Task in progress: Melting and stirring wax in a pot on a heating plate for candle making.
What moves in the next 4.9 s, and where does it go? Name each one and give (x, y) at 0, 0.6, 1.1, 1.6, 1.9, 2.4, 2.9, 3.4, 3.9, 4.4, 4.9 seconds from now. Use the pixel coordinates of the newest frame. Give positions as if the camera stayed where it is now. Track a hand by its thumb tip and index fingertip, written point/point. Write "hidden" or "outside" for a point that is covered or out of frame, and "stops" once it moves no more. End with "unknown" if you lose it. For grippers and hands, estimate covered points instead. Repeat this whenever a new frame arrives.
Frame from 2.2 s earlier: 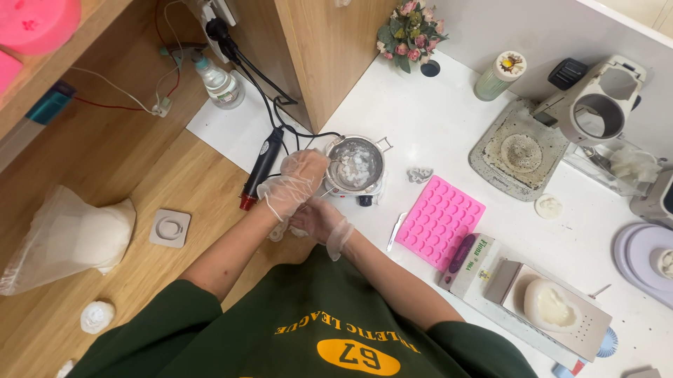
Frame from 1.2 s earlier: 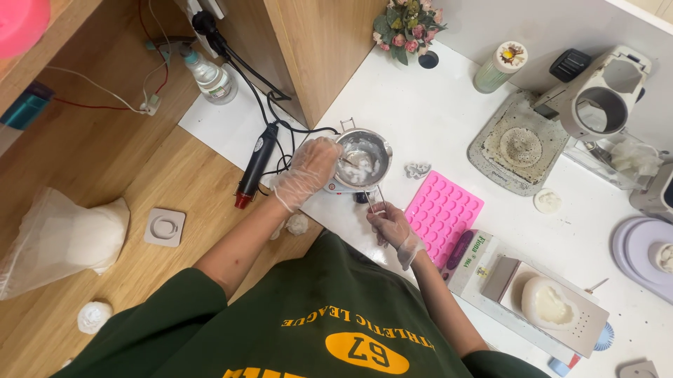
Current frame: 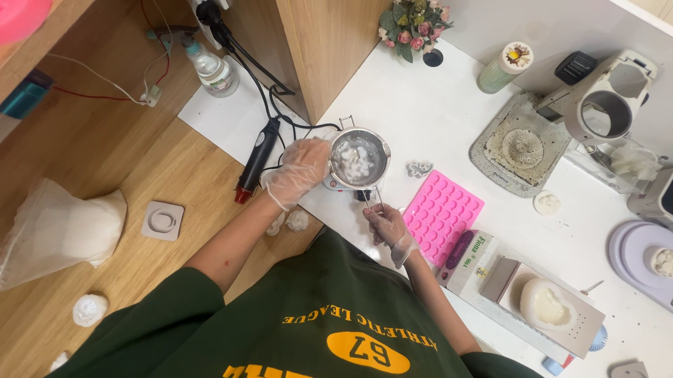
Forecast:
metal stirring spoon: (335, 156) (337, 164) (341, 166) (342, 167) (344, 152) (349, 148) (353, 150) (348, 159) (344, 163) (351, 140) (345, 155)
left hand: (321, 153)/(320, 156) (327, 164)/(328, 164) (332, 161)/(330, 163) (332, 160)/(334, 162) (335, 149)/(333, 152) (339, 147)/(342, 149) (340, 150)/(345, 152) (335, 161)/(340, 161) (331, 164)/(334, 166) (342, 142)/(341, 137) (333, 157)/(339, 157)
right hand: (365, 209)/(370, 217) (364, 209)/(369, 216) (367, 209)/(370, 217) (367, 209)/(372, 217) (367, 207)/(371, 215) (367, 207)/(371, 216) (366, 206)/(371, 215) (364, 200)/(371, 213) (369, 195)/(384, 187) (371, 195)/(385, 189) (370, 198)/(384, 193)

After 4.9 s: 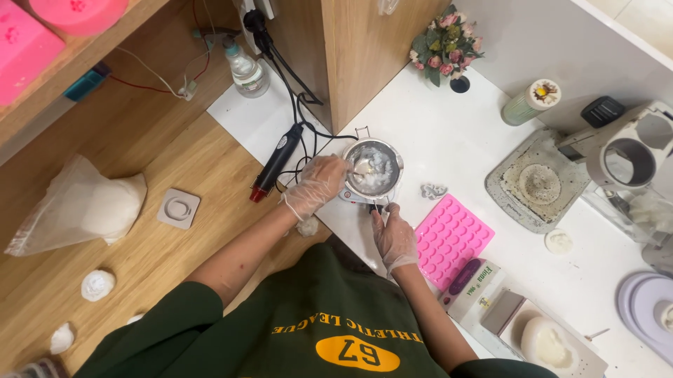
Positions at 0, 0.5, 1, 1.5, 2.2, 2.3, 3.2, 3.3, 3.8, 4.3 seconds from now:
metal stirring spoon: (355, 169) (352, 160) (359, 170) (369, 167) (366, 166) (361, 157) (369, 153) (370, 164) (372, 173) (366, 180)
left hand: (344, 169)/(349, 170) (338, 164)/(339, 164) (340, 161)/(347, 162) (354, 159)/(361, 160) (351, 160)/(360, 158) (349, 156)/(357, 154) (359, 158)/(367, 158) (358, 160)/(367, 161) (361, 167)/(370, 168) (353, 178)/(359, 179)

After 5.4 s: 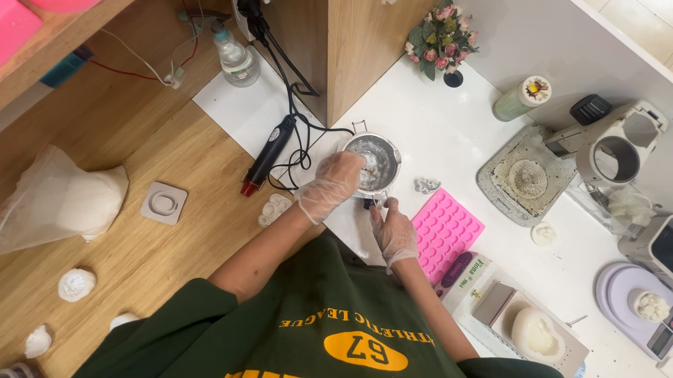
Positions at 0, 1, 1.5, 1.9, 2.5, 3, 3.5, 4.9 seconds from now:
metal stirring spoon: (365, 170) (343, 158) (377, 147) (386, 148) (362, 133) (351, 152) (352, 174) (371, 158)
left hand: (356, 166)/(360, 168) (335, 151)/(330, 155) (370, 136)/(364, 135) (373, 143)/(366, 138) (351, 131)/(351, 122) (335, 145)/(335, 140) (341, 173)/(339, 171) (357, 163)/(362, 161)

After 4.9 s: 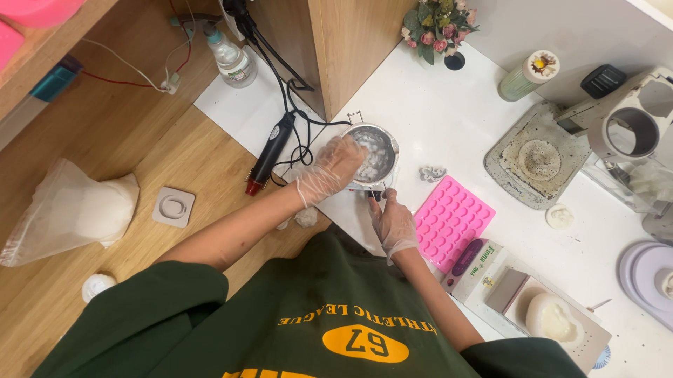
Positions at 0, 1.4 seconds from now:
metal stirring spoon: (367, 150) (353, 165)
left hand: (354, 156)/(358, 153) (342, 165)/(341, 170)

